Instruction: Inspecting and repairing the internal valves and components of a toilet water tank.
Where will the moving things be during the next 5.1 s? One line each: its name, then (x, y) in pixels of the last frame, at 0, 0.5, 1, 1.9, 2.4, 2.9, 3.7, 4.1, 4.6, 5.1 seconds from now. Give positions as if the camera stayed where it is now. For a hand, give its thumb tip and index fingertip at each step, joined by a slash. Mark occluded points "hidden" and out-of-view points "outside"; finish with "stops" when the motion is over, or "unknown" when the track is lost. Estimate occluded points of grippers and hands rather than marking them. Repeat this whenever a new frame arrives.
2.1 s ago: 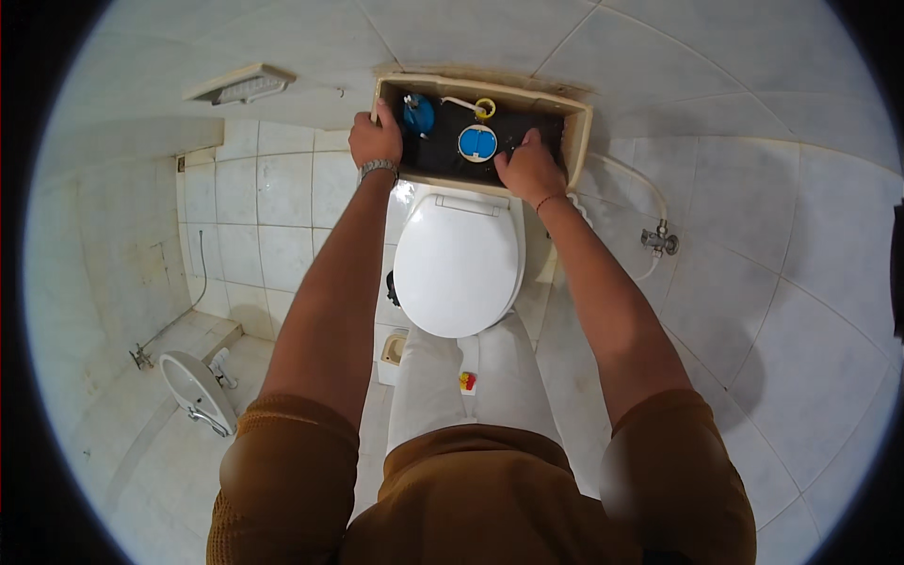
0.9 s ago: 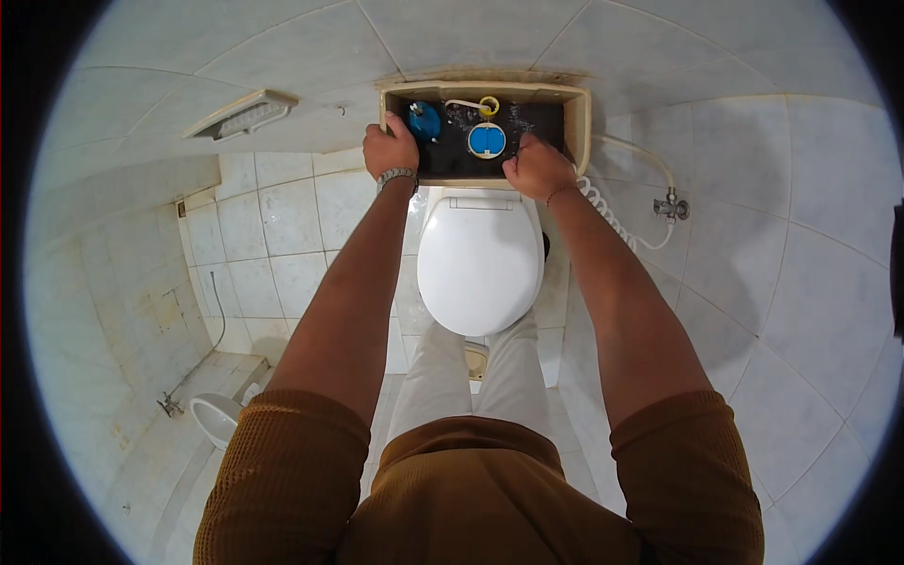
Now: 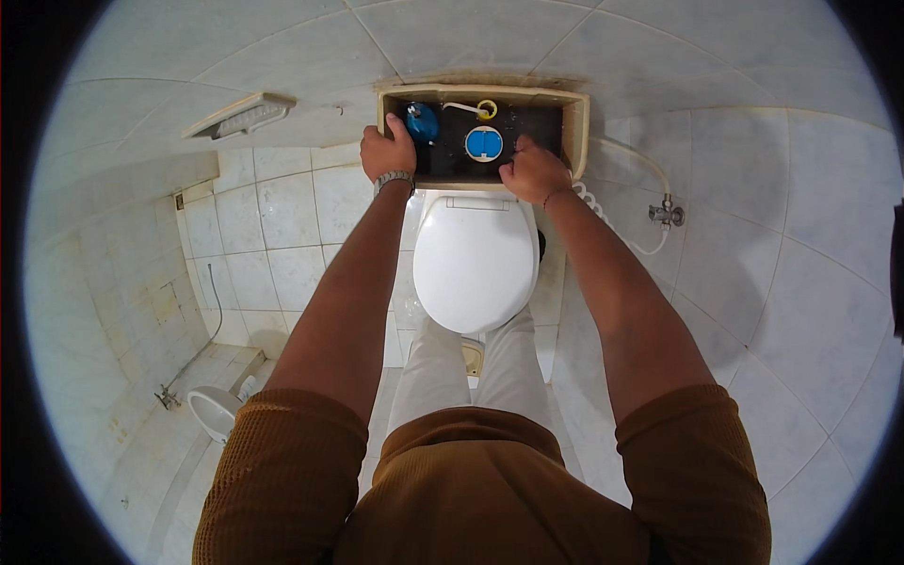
right hand: (508, 166)/(521, 159) (506, 167)/(520, 152) (507, 166)/(520, 154) (505, 167)/(519, 164) (504, 168)/(518, 169) (504, 167)/(518, 160) (506, 166)/(517, 165) (512, 163)/(515, 150) (516, 158)/(526, 139) (520, 157)/(524, 140)

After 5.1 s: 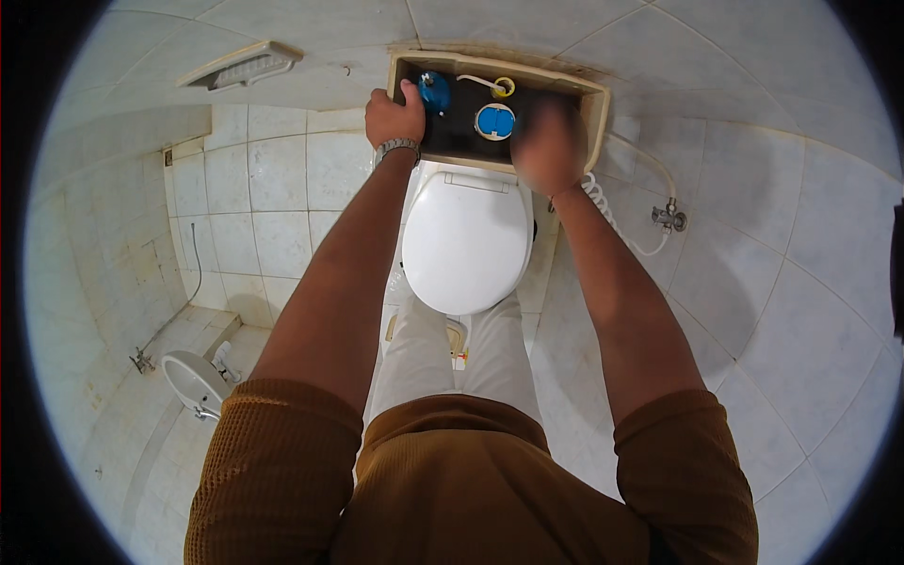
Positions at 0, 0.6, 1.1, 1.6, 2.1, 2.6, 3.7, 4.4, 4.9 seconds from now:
handheld bidet sprayer with coiled white hose: (542, 124) (572, 130) (656, 166) (649, 180) (602, 151) (577, 109) (553, 118) stops
left hand: (407, 81)/(390, 101) (374, 307)/(373, 302) (364, 383)/(371, 383) (333, 352)/(339, 348) (359, 382)/(362, 376) (393, 391)/(393, 384) (506, 135)/(506, 119) (505, 143)/(499, 127) (505, 147)/(499, 129)
right hand: (529, 141)/(535, 124) (581, 131)/(575, 126) (658, 170)/(661, 160) (637, 187)/(641, 174) (594, 151)/(597, 146) (570, 114)/(572, 111) (546, 129)/(547, 129) (540, 135)/(543, 133) (539, 135)/(543, 134)

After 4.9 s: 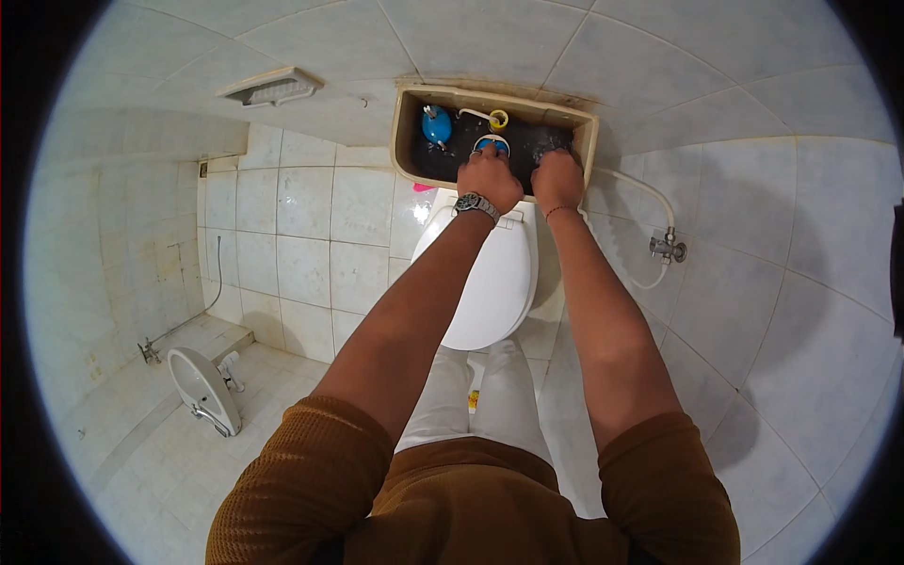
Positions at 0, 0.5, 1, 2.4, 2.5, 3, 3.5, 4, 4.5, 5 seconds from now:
handheld bidet sprayer with coiled white hose: (551, 158) (552, 157) (568, 282) (512, 328) (512, 328) (507, 324) (510, 334) (510, 329) (537, 293) (544, 266)
white toilet seat lid: (482, 284) (482, 284) (482, 284) (469, 271) (469, 271) (464, 269) (464, 275) (468, 277) (464, 280) (458, 258)
left hand: (506, 178)/(502, 161) (504, 177)/(503, 161) (506, 179)/(503, 163) (499, 156)/(497, 147) (501, 156)/(499, 147) (498, 156)/(496, 144) (497, 159)/(496, 147) (499, 158)/(499, 146) (494, 147)/(489, 136) (501, 137)/(482, 131)
right hand: (541, 169)/(546, 168) (549, 163)/(546, 167) (562, 284)/(560, 277) (513, 324)/(515, 323) (515, 326)/(515, 326) (508, 321)/(502, 326) (509, 331)/(505, 337) (509, 327)/(506, 333) (530, 293)/(524, 298) (522, 275)/(524, 276)

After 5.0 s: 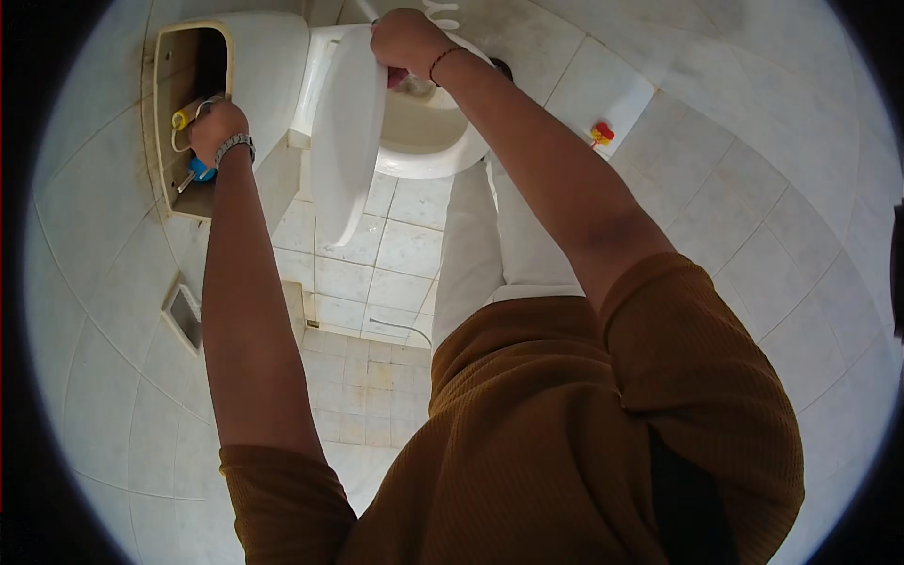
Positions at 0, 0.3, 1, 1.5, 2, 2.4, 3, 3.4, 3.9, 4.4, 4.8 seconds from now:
handheld bidet sprayer with coiled white hose: (381, 27) (427, 17) (493, 53) (449, 11) (215, 2) (220, 30) (217, 63) (209, 154) (208, 158) (228, 38) (228, 18)
white toilet seat lid: (350, 134) (376, 117) (417, 105) (393, 113) stops
left hand: (213, 101)/(216, 114) (233, 74)/(236, 91) (235, 100)/(227, 98) (243, 92)/(231, 95) (271, 74)/(241, 81) (255, 90)/(248, 77) (255, 91)/(246, 83) (278, 84)/(272, 74) (276, 81)/(272, 72) (268, 92)/(246, 85) (258, 101)/(241, 91)
right hand: (387, 57)/(392, 53) (425, 62)/(428, 62) (486, 54)/(498, 55) (445, 10)/(460, 7) (210, 4)/outside (224, 31)/(222, 21) (220, 69)/(223, 55) (207, 156)/(204, 143) (200, 161)/(201, 143) (221, 45)/(231, 27) (226, 29)/(236, 12)

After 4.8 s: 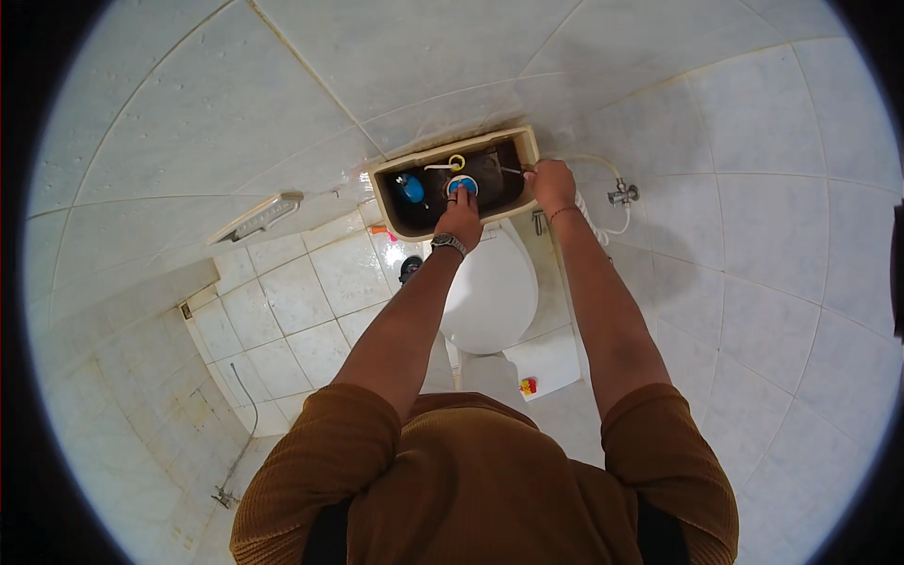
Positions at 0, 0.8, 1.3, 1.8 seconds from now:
handheld bidet sprayer with coiled white hose: (531, 174) (521, 190) (521, 196) (522, 168)
left hand: (471, 213)/(467, 192) (475, 220)/(473, 210) (480, 221)/(483, 207) (476, 222)/(480, 215)
right hand: (524, 176)/(535, 179) (521, 187)/(532, 182) (511, 196)/(519, 196) (518, 166)/(529, 172)

